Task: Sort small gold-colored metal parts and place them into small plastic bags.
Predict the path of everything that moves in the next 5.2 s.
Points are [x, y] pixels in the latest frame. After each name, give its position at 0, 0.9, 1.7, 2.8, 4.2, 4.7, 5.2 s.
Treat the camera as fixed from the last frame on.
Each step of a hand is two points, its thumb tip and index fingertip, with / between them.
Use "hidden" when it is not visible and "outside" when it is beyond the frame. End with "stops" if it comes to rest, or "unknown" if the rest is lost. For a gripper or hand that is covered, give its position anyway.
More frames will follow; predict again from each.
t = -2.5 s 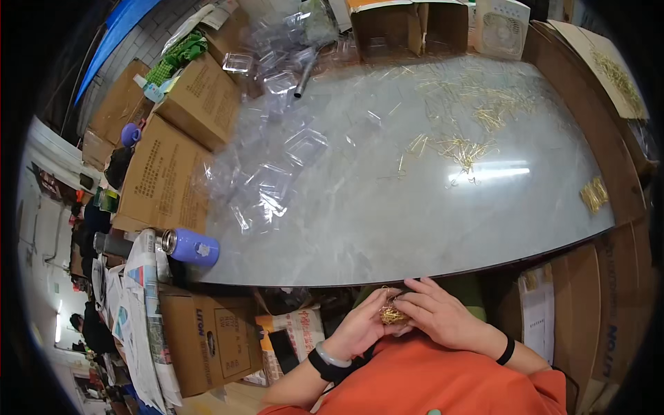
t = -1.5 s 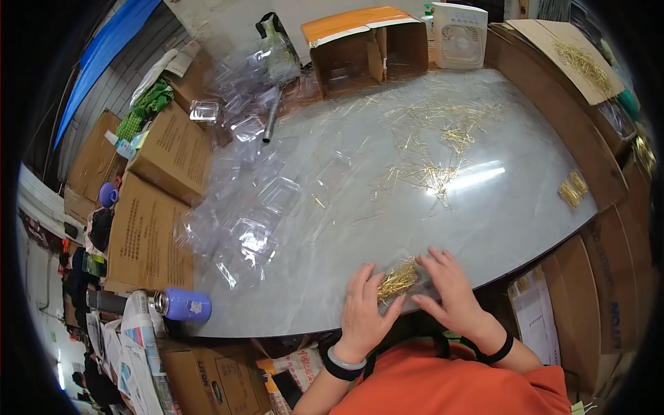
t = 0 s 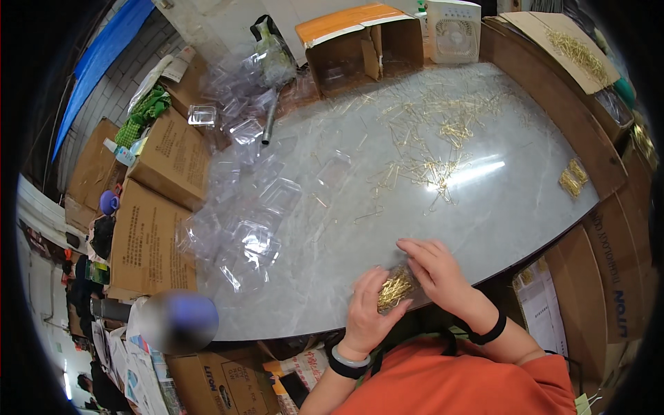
clear plastic tray of gold pins: [395, 288] [408, 277] [406, 281] [407, 285] stops
left hand: [406, 300]/[386, 271] [418, 297]/[391, 267] [416, 297]/[391, 265] [416, 301]/[398, 270] [411, 301]/[403, 275] [403, 301]/[399, 279] [404, 302]/[401, 273]
right hand: [409, 264]/[400, 247] [432, 260]/[435, 255] [424, 277]/[421, 263] [416, 272]/[412, 258] [426, 291]/[422, 269] [428, 294]/[425, 269] [435, 288]/[436, 277]

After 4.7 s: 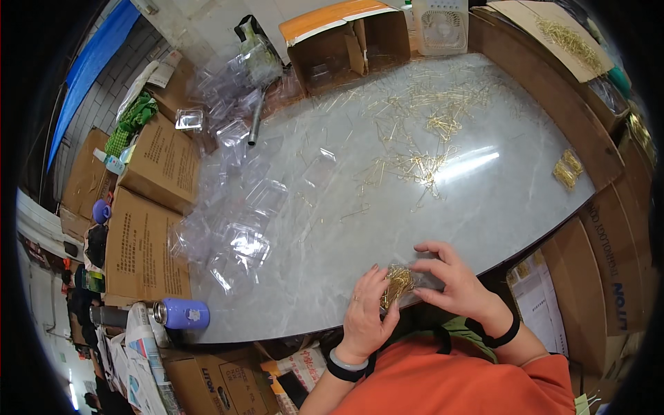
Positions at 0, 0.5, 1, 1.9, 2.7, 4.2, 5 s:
clear plastic tray of gold pins: [398, 285] [394, 289] [385, 292] [391, 296] [368, 294] [330, 277] [335, 268]
left hand: [393, 300]/[387, 278] [394, 301]/[389, 272] [395, 300]/[390, 272] [396, 301]/[387, 272] [399, 313]/[369, 265] [359, 285]/[346, 259] [394, 296]/[388, 279]
right hand: [418, 292]/[414, 268] [424, 286]/[425, 275] [426, 282]/[419, 270] [411, 288]/[406, 267] [385, 297]/[384, 264] [420, 266]/[420, 221] [421, 249]/[416, 226]

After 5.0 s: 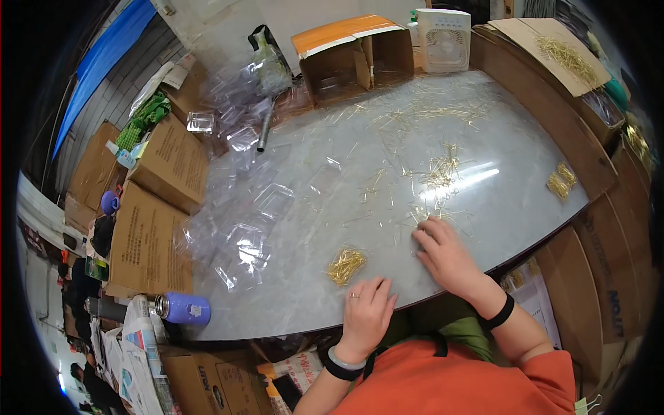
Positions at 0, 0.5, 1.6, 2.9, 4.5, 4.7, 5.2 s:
small bunch of loose gold pins: [425, 216] [395, 252] [393, 265] [405, 272] [405, 272] [405, 272] [391, 275]
left hand: [393, 298]/[388, 282] [398, 291]/[382, 264] [398, 299]/[372, 250] [395, 284]/[389, 258] [415, 289]/[389, 253] [414, 289]/[379, 251] [395, 300]/[370, 259]
right hand: [419, 254]/[415, 232] [417, 277]/[404, 261] [394, 295]/[405, 252] [418, 228]/[398, 212] [388, 228]/[380, 222] [415, 256]/[401, 253] [404, 303]/[403, 250]

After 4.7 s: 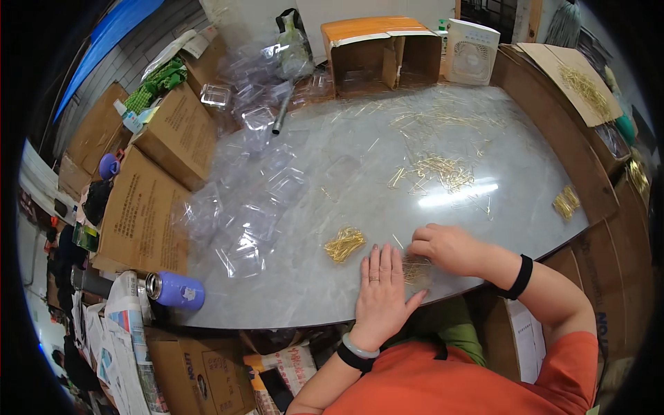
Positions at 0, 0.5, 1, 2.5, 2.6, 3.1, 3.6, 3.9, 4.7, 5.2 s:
small bunch of loose gold pins: [415, 270] [403, 273] [393, 280] [418, 278] [415, 278] [404, 275] [395, 276] [403, 276] [409, 276] [409, 280]
left hand: [423, 290]/[393, 248] [403, 299]/[385, 255] [387, 292]/[383, 273] [413, 285]/[412, 258] [412, 285]/[411, 258] [403, 289]/[399, 245] [394, 295]/[381, 253] [389, 296]/[388, 258] [389, 295]/[397, 265] [393, 296]/[399, 264]
right hand: [427, 257]/[413, 252] [412, 303]/[417, 249] [416, 292]/[405, 274] [428, 287]/[430, 250] [424, 289]/[423, 251] [414, 285]/[410, 254] [423, 288]/[409, 269] [426, 286]/[419, 257] [420, 275]/[408, 252] [424, 275]/[419, 266]

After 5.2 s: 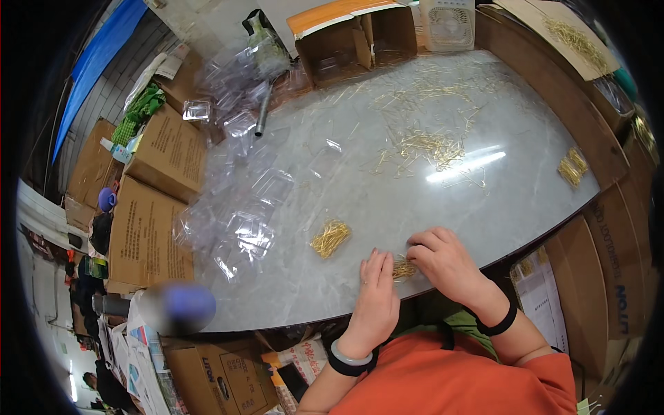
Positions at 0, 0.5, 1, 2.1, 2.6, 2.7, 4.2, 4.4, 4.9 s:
clear plastic tray of gold pins: [330, 238] [330, 238] [330, 238] [325, 263] [386, 324] [390, 321] [384, 263] [383, 263] [405, 256]
small bunch of loose gold pins: [403, 269] hidden hidden [388, 276] [386, 280] [383, 301] hidden hidden hidden
left hand: [388, 287]/[390, 254] [385, 288]/[388, 252] [389, 284]/[381, 249] [310, 276]/[316, 282] [368, 332]/[373, 336] [369, 327]/[375, 332] [390, 274]/[362, 243] [391, 274]/[364, 242] [400, 275]/[393, 242]
right hand: [418, 262]/[411, 253] [414, 281]/[399, 259] [406, 286]/[396, 260] [412, 279]/[398, 264] [410, 286]/[395, 270] [408, 305]/[391, 289] [407, 261]/[379, 240] [404, 261]/[376, 245] [415, 275]/[414, 238]

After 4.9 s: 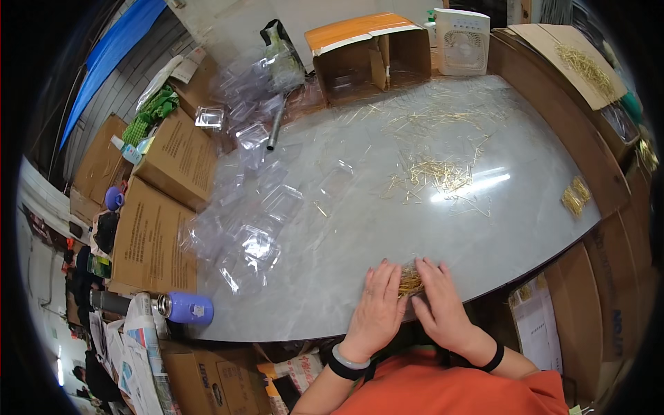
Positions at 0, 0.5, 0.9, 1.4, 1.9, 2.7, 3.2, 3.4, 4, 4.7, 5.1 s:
clear plastic tray of gold pins: [409, 281] [407, 278] [410, 278] [410, 277] [408, 280] [407, 279] [400, 284] [395, 287] [400, 283] [399, 282] [405, 274]
left hand: [402, 298]/[397, 266] [403, 296]/[396, 267] [402, 296]/[396, 267] [404, 296]/[397, 267] [404, 297]/[399, 267] [402, 296]/[393, 270] [402, 296]/[383, 267] [402, 299]/[377, 266] [392, 304]/[369, 280] [395, 301]/[376, 276] [401, 298]/[396, 269]
right hand: [417, 299]/[418, 264] [414, 278]/[410, 251] [418, 282]/[416, 253] [417, 257]/[411, 242] [421, 273]/[413, 254] [424, 289]/[426, 272] [408, 290]/[411, 270] [401, 289]/[403, 274] [408, 285]/[411, 277] [412, 292]/[408, 267] [409, 287]/[407, 258]

